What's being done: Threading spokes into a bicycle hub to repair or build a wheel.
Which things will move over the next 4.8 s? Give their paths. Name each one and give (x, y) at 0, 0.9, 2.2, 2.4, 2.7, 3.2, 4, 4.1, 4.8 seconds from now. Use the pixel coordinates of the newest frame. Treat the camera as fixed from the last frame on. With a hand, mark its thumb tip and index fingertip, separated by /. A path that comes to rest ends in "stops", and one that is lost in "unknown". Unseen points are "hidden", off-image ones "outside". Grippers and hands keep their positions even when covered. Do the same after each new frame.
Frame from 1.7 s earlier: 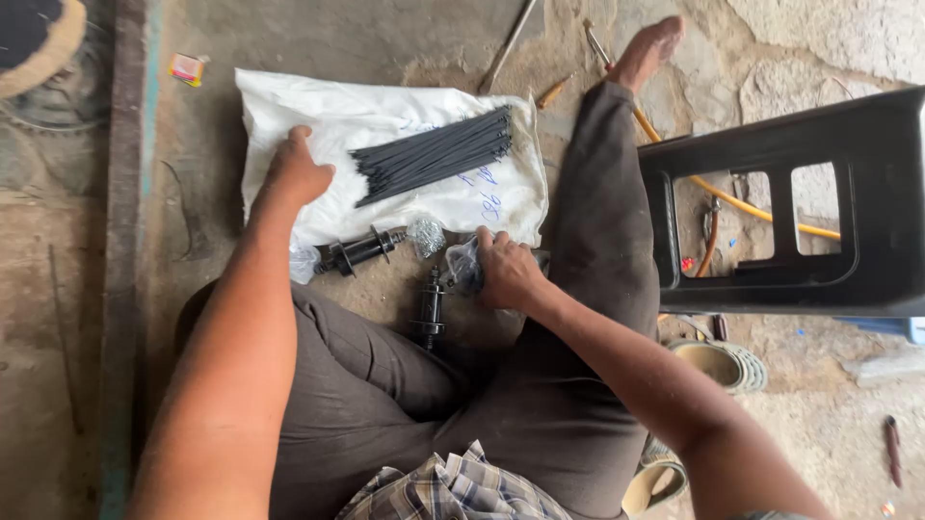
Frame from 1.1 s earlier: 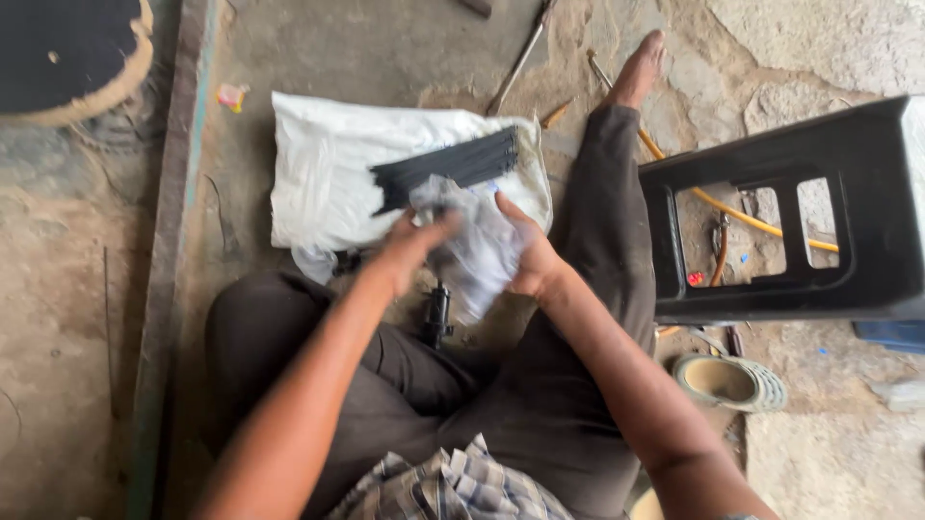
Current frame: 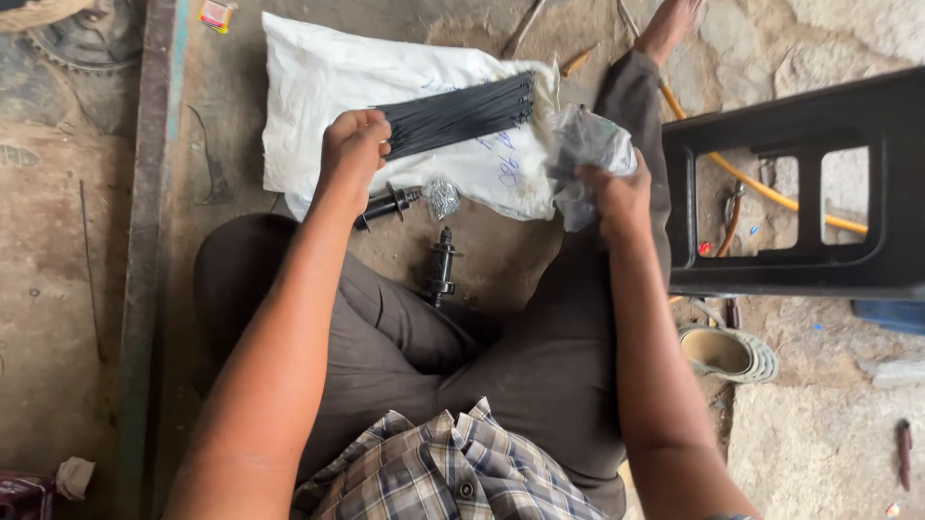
black bicycle hub: (382, 207) (429, 137) (452, 135) (455, 131) (448, 127) (440, 133) (433, 120) (434, 117) (449, 136)
small bunch of black spokes: hidden hidden (619, 112) (599, 117) (599, 96) (593, 80) (623, 108) (630, 102) (546, 167)
left hand: (386, 128)/(386, 122) (419, 171)/(406, 111) (445, 160)/(432, 90) (442, 161)/(436, 90) (453, 169)/(441, 91) (460, 174)/(445, 101) (452, 185)/(459, 106) (452, 180)/(459, 107) (454, 199)/(466, 120)
right hand: (580, 170)/(591, 142) (487, 123)/(489, 141) (564, 127)/(566, 121) (545, 131)/(549, 126) (540, 121)/(541, 121) (538, 113)/(540, 110) (593, 107)/(597, 106) (590, 106)/(592, 108) (506, 147)/(487, 100)

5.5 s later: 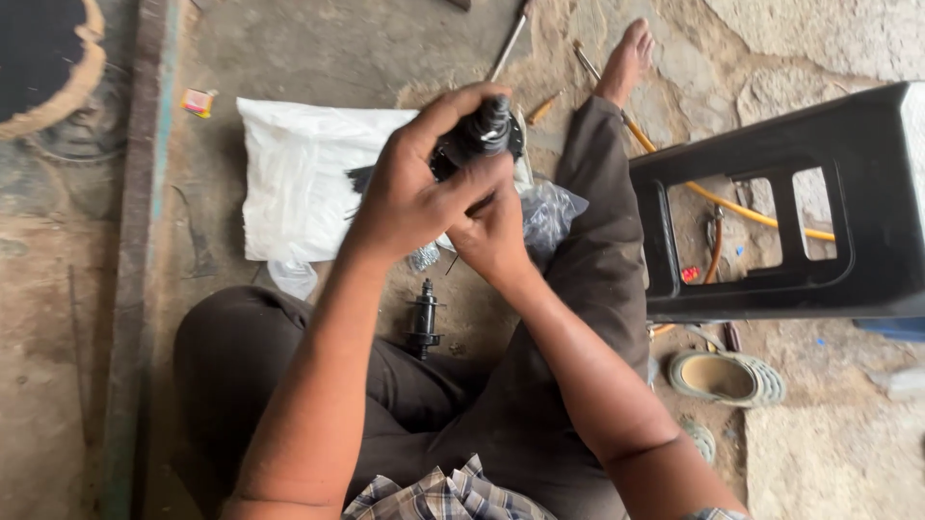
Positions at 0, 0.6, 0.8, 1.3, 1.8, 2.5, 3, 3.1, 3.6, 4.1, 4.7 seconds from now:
black bicycle hub: (483, 137) (408, 154) (402, 155) (412, 178) (439, 187) (443, 185) (446, 190) (449, 192) (460, 211) stops
small bunch of black spokes: (454, 261) (401, 223) (399, 229) (380, 238) (400, 235) hidden hidden hidden hidden hidden hidden
small bunch of black spokes: hidden hidden hidden (563, 131) (668, 166) (634, 181) (644, 175) (648, 163) (716, 137) (679, 201) (681, 194)
left hand: (499, 169)/(504, 105) (436, 166)/(431, 131) (422, 170)/(421, 132) (427, 171)/(441, 150) (445, 172)/(466, 155) (456, 175)/(471, 156) (456, 181)/(474, 163) (459, 185)/(476, 169) (462, 204)/(489, 191) (476, 192)/(494, 179) (476, 200)/(495, 187)
right hand: (434, 202)/(458, 165) (466, 171)/(477, 176) (470, 207)/(477, 186) (580, 114)/(565, 107) (664, 169)/(664, 155) (627, 174)/(640, 169) (639, 161)/(655, 165) (645, 151)/(659, 156) (709, 115)/(715, 119) (697, 213)/(722, 182) (689, 192)/(736, 155)

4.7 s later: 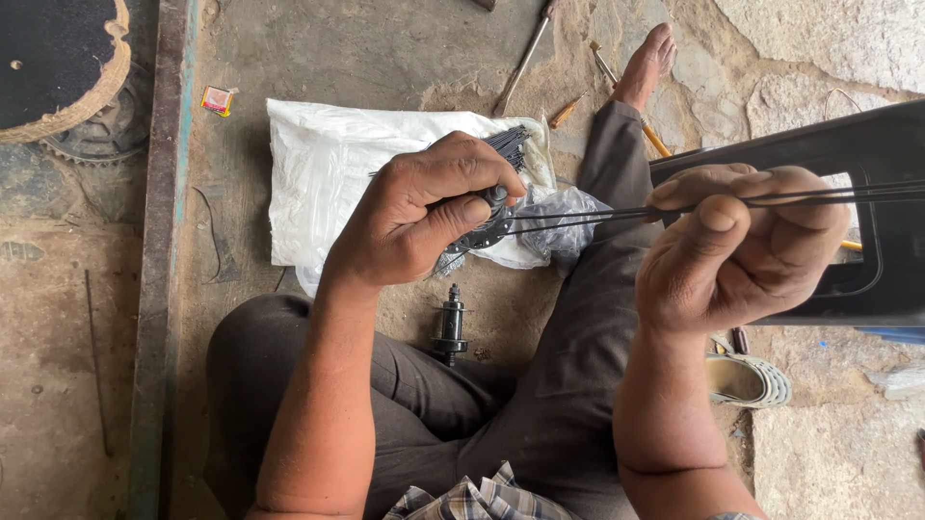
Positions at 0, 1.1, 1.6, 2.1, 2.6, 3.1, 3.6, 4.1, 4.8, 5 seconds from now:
black bicycle hub: (483, 220) (500, 230) (504, 226) (504, 229) stops
small bunch of black spokes: (715, 207) (726, 168) (746, 189) (735, 183) (739, 172) (729, 166) (711, 176) (717, 170) (721, 165) (719, 163)
left hand: (496, 212)/(514, 197) (511, 219)/(533, 213) (509, 213)/(529, 204) (517, 216)/(538, 204) (519, 217)/(539, 206) (519, 226)/(540, 212) (523, 229)/(543, 216) (520, 224)/(541, 210) stops
right hand: (725, 205)/(775, 167) (634, 169)/(642, 175) (722, 184)/(707, 188) (738, 162)/(715, 168) (741, 159)/(708, 175) (713, 153)/(697, 173) (686, 163)/(662, 191) (708, 152)/(686, 172) (711, 148)/(692, 156) (706, 149)/(686, 165)

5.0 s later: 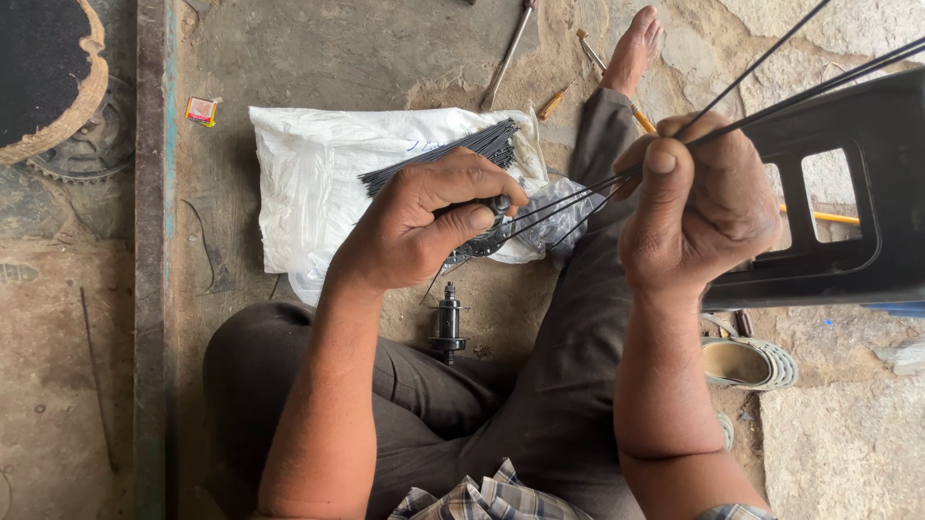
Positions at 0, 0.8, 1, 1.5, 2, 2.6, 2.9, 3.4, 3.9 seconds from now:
black bicycle hub: (487, 230) (486, 234) (486, 234) (490, 229) (486, 226) (482, 225) (474, 222) stops
small bunch of black spokes: (687, 146) (681, 142) (683, 141) (655, 173) (671, 144) (623, 176) (648, 167) (692, 150) hidden
left hand: (493, 218)/(517, 205) (493, 225)/(517, 210) (490, 224)/(515, 209) (498, 223)/(519, 209) (497, 216)/(518, 198) (489, 215)/(508, 202) (485, 210)/(505, 197) (476, 205)/(494, 191) (484, 206)/(503, 190)
right hand: (671, 133)/(656, 150) (652, 141)/(638, 150) (655, 136)/(636, 153) (616, 156)/(611, 179) (598, 168)/(641, 156) (539, 196)/(574, 187) (609, 161)/(636, 157) (654, 151)/(692, 147) (520, 201)/(542, 195)

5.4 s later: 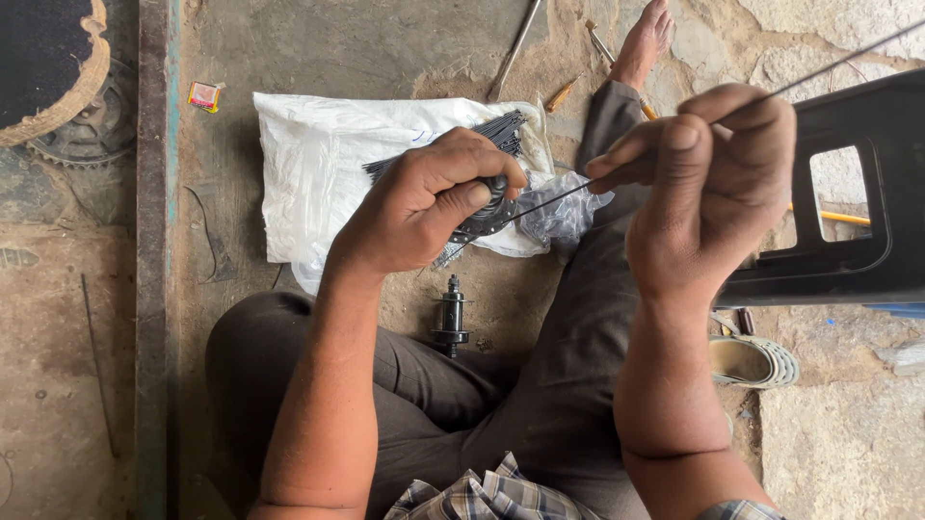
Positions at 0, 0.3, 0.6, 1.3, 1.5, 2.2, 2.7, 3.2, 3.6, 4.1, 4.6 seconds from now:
black bicycle hub: (486, 208) (480, 218) (458, 211) (447, 217) (445, 216) (430, 209) (437, 210) (450, 231) (447, 227) (446, 228) (455, 234)
small bunch of black spokes: (701, 121) (515, 156) hidden hidden hidden hidden hidden hidden hidden hidden hidden
small bunch of black spokes: hidden hidden hidden hidden hidden (696, 90) (686, 97) (564, 132) (686, 113) (672, 132) (654, 145)
left hand: (497, 196)/(514, 191) (489, 199)/(510, 187) (462, 193)/(487, 180) (449, 194)/(464, 188) (444, 194)/(461, 185) (433, 186)/(448, 175) (437, 184)/(451, 168) (461, 206)/(470, 193) (452, 202)/(447, 190) (456, 207)/(450, 199) (468, 213)/(466, 204)
right hand: (701, 112)/(695, 121) (508, 223)/(499, 132) (488, 164)/(475, 139) (468, 176)/(477, 189) (465, 175)/(474, 188) (677, 86)/(713, 49) (651, 109)/(689, 91) (556, 152)/(564, 153) (644, 118)/(651, 126) (602, 149)/(630, 121) (574, 164)/(573, 163)

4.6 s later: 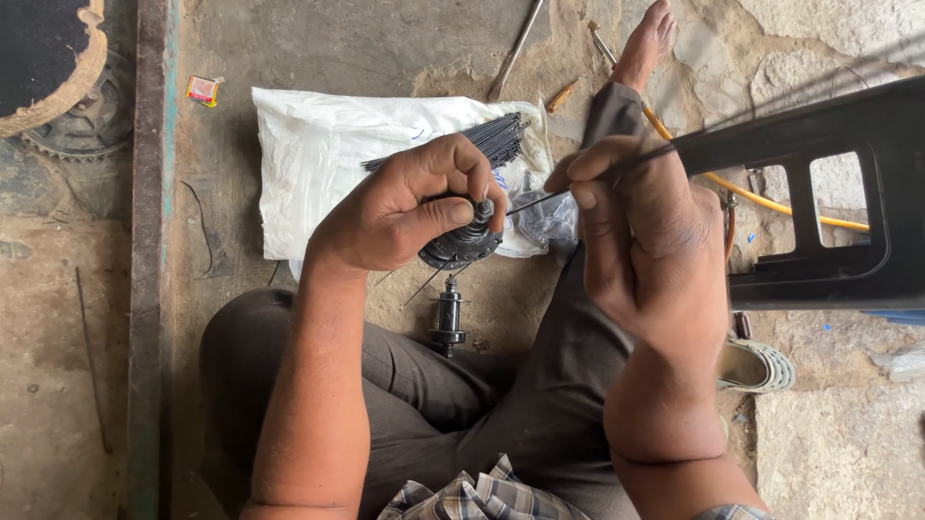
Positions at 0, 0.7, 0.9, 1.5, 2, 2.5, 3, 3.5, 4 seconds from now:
black bicycle hub: (462, 234) (459, 230) (458, 232) (461, 228) (468, 229) (465, 229) (473, 210) stops
small bunch of black spokes: (665, 150) (535, 147) (626, 135) (700, 126) (689, 132) (676, 135) (607, 142) (572, 197) (665, 133)
left hand: (476, 214)/(474, 205) (466, 210)/(466, 196) (466, 209)/(458, 190) (464, 206)/(448, 182) (459, 208)/(439, 187) (472, 202)/(452, 176) (485, 192)/(467, 164) (486, 192)/(463, 169) (489, 196)/(467, 174)
right hand: (585, 167)/(585, 166) (542, 198)/(548, 133) (580, 151)/(576, 124) (661, 128)/(629, 138) (648, 130)/(617, 142) (629, 137)/(606, 152) (506, 198)/(513, 153) (556, 174)/(562, 127) (597, 146)/(615, 96)

